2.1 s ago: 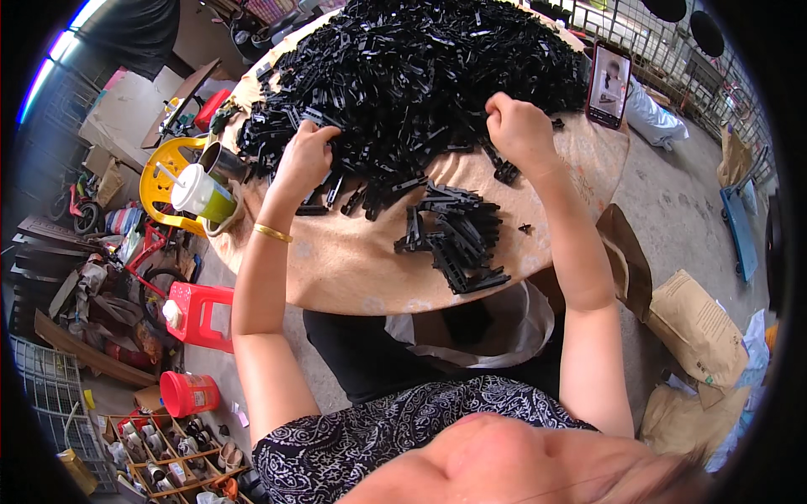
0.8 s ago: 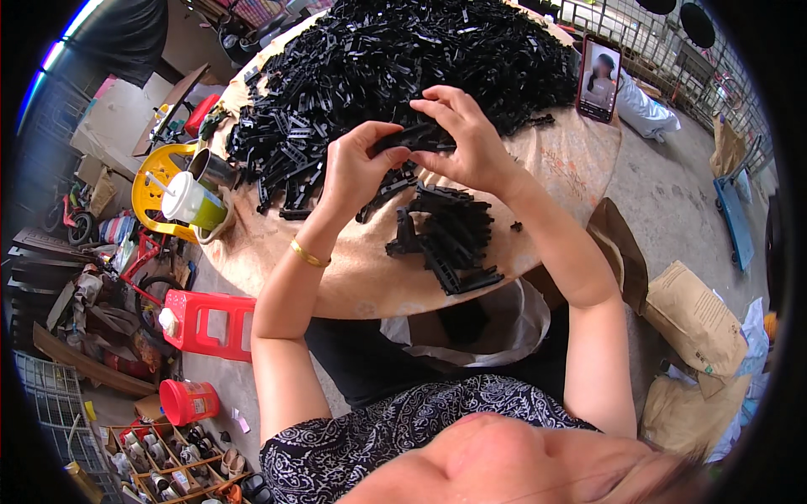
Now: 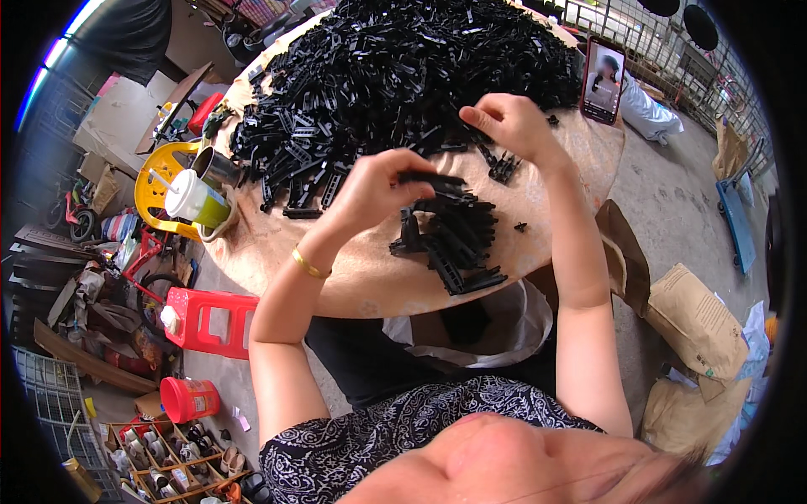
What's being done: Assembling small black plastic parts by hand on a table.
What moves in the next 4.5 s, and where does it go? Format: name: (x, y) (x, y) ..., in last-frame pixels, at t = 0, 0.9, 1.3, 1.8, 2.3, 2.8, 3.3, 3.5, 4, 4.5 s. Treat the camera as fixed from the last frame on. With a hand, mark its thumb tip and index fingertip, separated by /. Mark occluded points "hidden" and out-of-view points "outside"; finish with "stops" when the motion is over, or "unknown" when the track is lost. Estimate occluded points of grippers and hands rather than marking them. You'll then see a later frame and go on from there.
black plastic clip: hidden hidden (411, 140) (425, 144) (429, 150) hidden hidden hidden hidden hidden
left hand: (429, 193)/(429, 172) (333, 101)/(337, 102) (405, 119)/(414, 124) (415, 158)/(412, 145) (428, 163)/(427, 145) (377, 155)/(386, 149) (326, 150)/(317, 142) (305, 135)/(298, 126) (414, 139)/(421, 127) (416, 144)/(407, 130)
right hand: (459, 120)/(476, 119) (437, 135)/(433, 125) (434, 144)/(428, 133) (426, 151)/(425, 114) (440, 165)/(436, 138) (473, 167)/(476, 160) (472, 166)/(463, 155) (454, 145)/(447, 132) (436, 123)/(422, 124) (434, 131)/(425, 124)

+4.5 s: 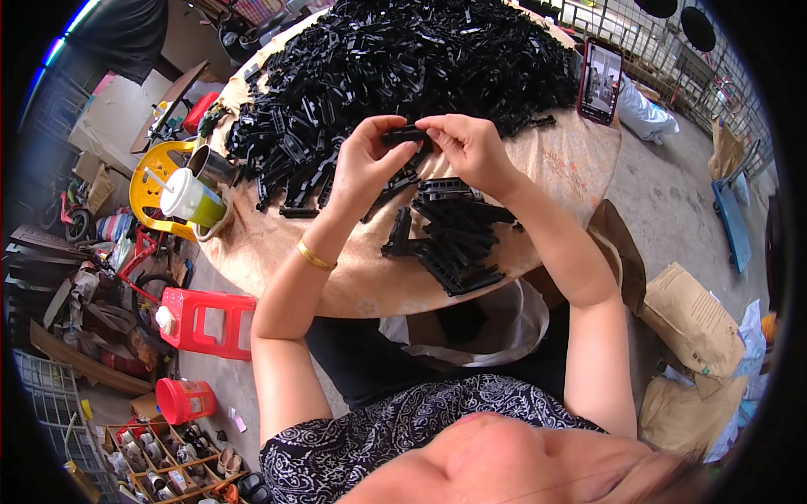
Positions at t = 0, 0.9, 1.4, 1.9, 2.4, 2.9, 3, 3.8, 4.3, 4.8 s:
black plastic clip: (406, 135) (416, 150) (437, 210) hidden hidden hidden hidden hidden hidden hidden
black plastic clip: hidden hidden hidden hidden hidden (409, 122) (410, 128) (423, 138) (423, 138) (415, 142)
left hand: (411, 144)/(401, 130) (413, 161)/(413, 140) (436, 211)/(439, 195) (419, 159)/(422, 147) (443, 164)/(435, 164) (400, 112)/(399, 114) (399, 118)/(405, 120) (417, 152)/(415, 134) stops
right hand: (429, 130)/(420, 124) (427, 166)/(423, 144) (450, 166)/(446, 160) (456, 156)/(456, 144) (461, 108)/(456, 91) (437, 132)/(429, 127) (433, 142)/(423, 135) (432, 151)/(429, 123) (435, 157)/(429, 129) (438, 143)/(432, 133)

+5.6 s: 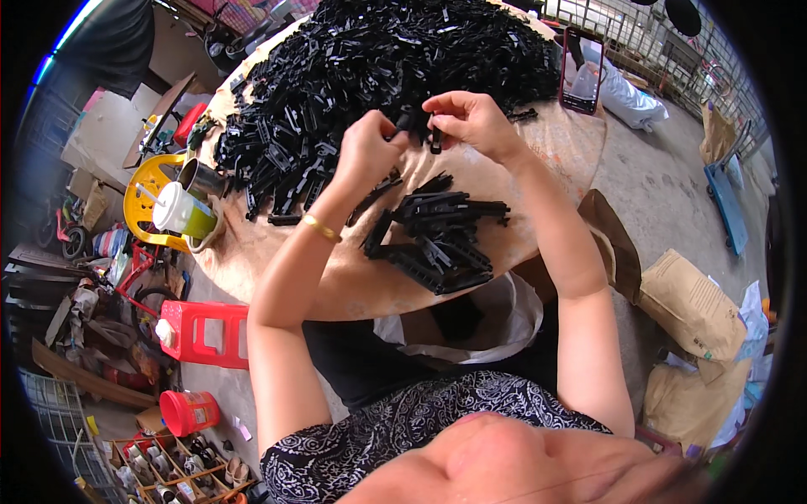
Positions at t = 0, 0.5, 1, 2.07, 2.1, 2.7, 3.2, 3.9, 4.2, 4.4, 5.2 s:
black plastic clip: (403, 123) (399, 134) (398, 145) (422, 187) (428, 193) hidden hidden hidden hidden hidden hidden
black plastic clip: hidden hidden hidden hidden hidden hidden (399, 141) (401, 149) (403, 148) (403, 166) hidden
left hand: (402, 136)/(387, 132) (386, 136)/(385, 128) (380, 126)/(396, 138) (422, 192)/(419, 171) (430, 204)/(428, 182) (337, 140)/(335, 123) (389, 128)/(399, 144) (397, 160)/(400, 139) (395, 160)/(399, 138) (402, 181)/(406, 157) (343, 178)/(341, 165)
right hand: (434, 118)/(424, 108) (425, 127)/(413, 123) (424, 139)/(410, 136) (428, 125)/(425, 118) (434, 114)/(432, 106) (425, 124)/(422, 117) (420, 140)/(409, 133) (413, 164)/(408, 141) (414, 160)/(410, 138) (421, 150)/(414, 158) (413, 143)/(403, 120)

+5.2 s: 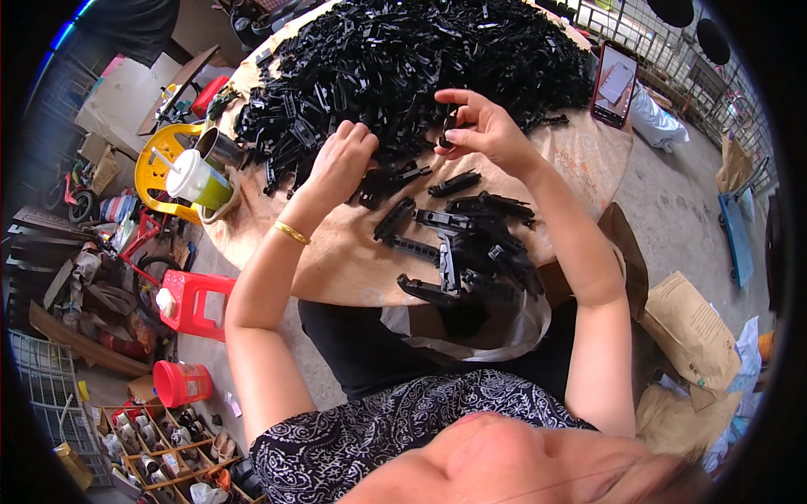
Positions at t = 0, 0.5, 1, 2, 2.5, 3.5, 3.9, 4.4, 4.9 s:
black plastic clip: (448, 126) (425, 129) (425, 131) (430, 171) (416, 163) hidden hidden hidden hidden
black plastic clip: hidden hidden hidden hidden hidden (386, 163) (419, 140) (411, 139) (427, 148)
left hand: (369, 161)/(369, 147) (415, 114)/(419, 114) (425, 141)/(421, 121) (431, 187)/(426, 161) (418, 172)/(416, 153) (370, 174)/(369, 159) (408, 156)/(422, 138) (415, 155)/(417, 136) (419, 158)/(417, 138)
right hand: (447, 134)/(438, 109) (439, 135)/(438, 126) (437, 150)/(435, 118) (445, 153)/(443, 144) (433, 174)/(428, 156) (437, 138)/(427, 121) (438, 141)/(431, 128) (434, 152)/(427, 139) (439, 157)/(432, 136)

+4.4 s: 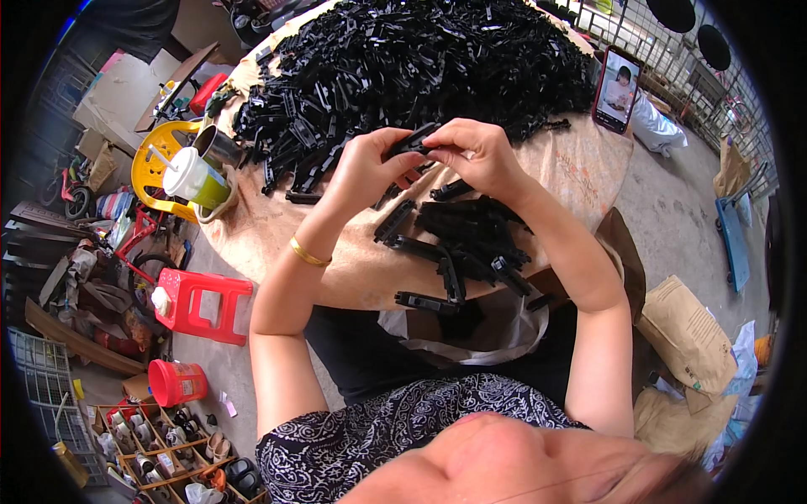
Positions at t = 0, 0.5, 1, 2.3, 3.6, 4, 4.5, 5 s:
bunch of assembled black clips: (464, 243) (464, 243) (457, 240) (464, 309) hidden hidden hidden hidden
black plastic clip: (412, 141) (428, 150) hidden hidden hidden hidden hidden hidden
black plastic clip: hidden hidden hidden hidden hidden hidden (406, 117) (396, 145)
left hand: (416, 157)/(418, 138) (420, 160)/(418, 140) (436, 260)/(421, 211) (471, 375)/(474, 374) (352, 138)/(333, 120) (369, 119)/(362, 109) (404, 134)/(413, 124) (410, 148)/(415, 132)
right hand: (435, 155)/(428, 141) (440, 159)/(433, 138) (467, 257)/(468, 192) (514, 312)/(520, 303) (405, 174)/(405, 160) (427, 126)/(421, 115) (420, 128)/(417, 116) (422, 153)/(413, 138)

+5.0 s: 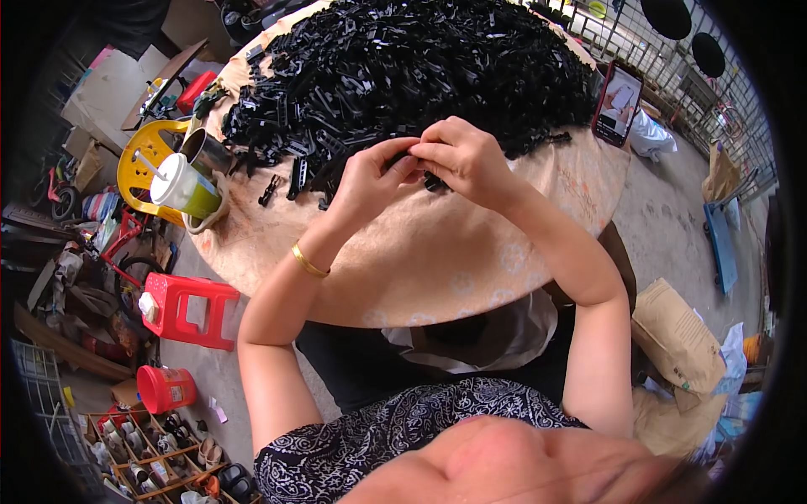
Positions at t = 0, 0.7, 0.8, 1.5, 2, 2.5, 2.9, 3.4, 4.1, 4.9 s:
black plastic clip: (401, 157) (427, 160) (421, 171) (448, 237) stops
black plastic clip: hidden hidden hidden hidden hidden (394, 149) (405, 156) (418, 154) (440, 214) (445, 229)
tiny black plastic piece: (527, 246) (527, 246) (527, 246) (527, 246) (538, 238) (588, 185) stops
left hand: (413, 159)/(418, 141) (418, 176)/(421, 152) (417, 185)/(423, 165) (406, 171)/(404, 158) (399, 163)/(386, 149) (380, 156)/(363, 137) (394, 139)/(408, 142) (411, 167)/(409, 144) (435, 229)/(438, 204) (395, 138)/(385, 128)
right hand: (425, 165)/(417, 150) (435, 172)/(431, 153) (440, 184)/(432, 170) (449, 156)/(447, 146) (538, 239)/(538, 223) (430, 162)/(430, 147) (425, 166)/(424, 152) (426, 171)/(421, 148) (456, 179)/(446, 170) (432, 160)/(420, 145)

